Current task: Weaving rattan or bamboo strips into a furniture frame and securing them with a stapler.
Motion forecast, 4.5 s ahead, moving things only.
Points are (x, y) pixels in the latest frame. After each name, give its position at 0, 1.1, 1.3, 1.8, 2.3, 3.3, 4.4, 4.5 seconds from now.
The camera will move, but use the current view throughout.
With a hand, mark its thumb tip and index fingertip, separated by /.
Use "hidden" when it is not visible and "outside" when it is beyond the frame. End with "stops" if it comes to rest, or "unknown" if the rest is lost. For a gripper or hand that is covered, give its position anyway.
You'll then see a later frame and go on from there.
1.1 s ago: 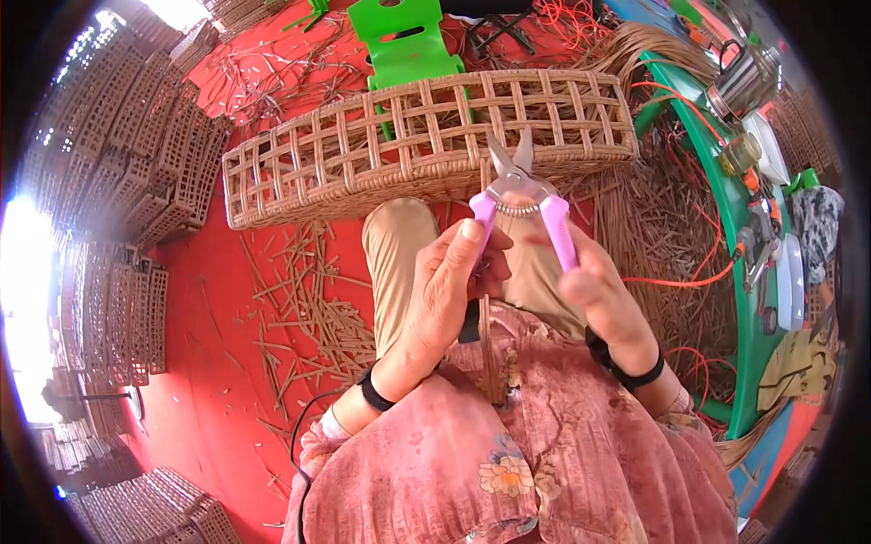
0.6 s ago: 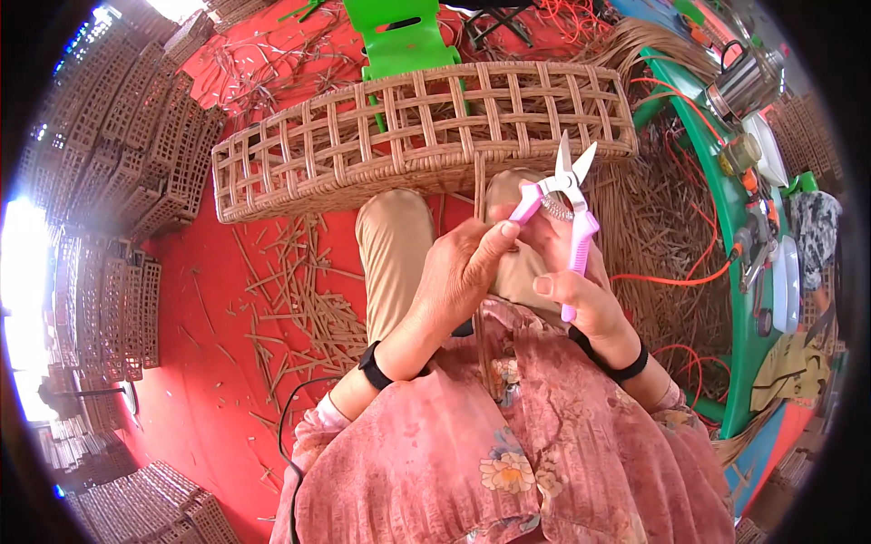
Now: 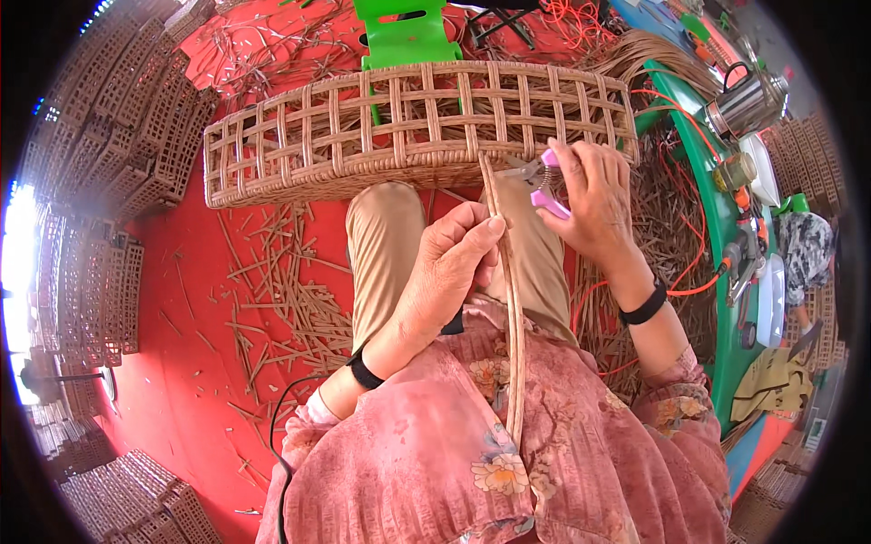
pink-handled pruning shears: (540, 181) (534, 152) (634, 154) (746, 325) (741, 328) (741, 328) hidden hidden
long brown rattan strip: (513, 292) (495, 266) (408, 349) hidden hidden hidden hidden hidden
woven rattan basket frame: (415, 129) (415, 129) (415, 129) (447, 122) (444, 126) (430, 133) (430, 90) (429, 88)
left hand: (493, 222)/(504, 230) (491, 241)/(497, 250) (391, 253)/(380, 252) (483, 167)/(486, 136) (484, 170)/(489, 149) (440, 177)/(441, 145) (374, 43)/(378, 21) (375, 46)/(379, 24)
right hand: (555, 202)/(561, 141) (555, 178)/(547, 128) (620, 183)/(656, 136) (734, 322)/(755, 335) (725, 329)/(742, 333) (499, 173)/(494, 152) (506, 32)/(510, 15) (509, 34)/(511, 17)

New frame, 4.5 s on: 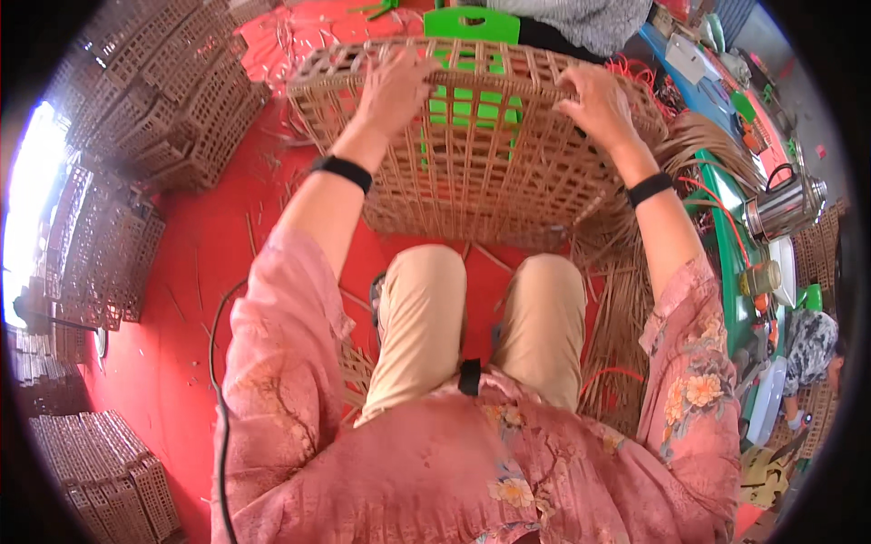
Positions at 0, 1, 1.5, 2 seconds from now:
woven rattan basket frame: (472, 143) (470, 135) (496, 155) (411, 127)
left hand: (426, 88)/(435, 66) (477, 58)/(478, 45) (381, 116)/(386, 126) (280, 203)/(292, 217)

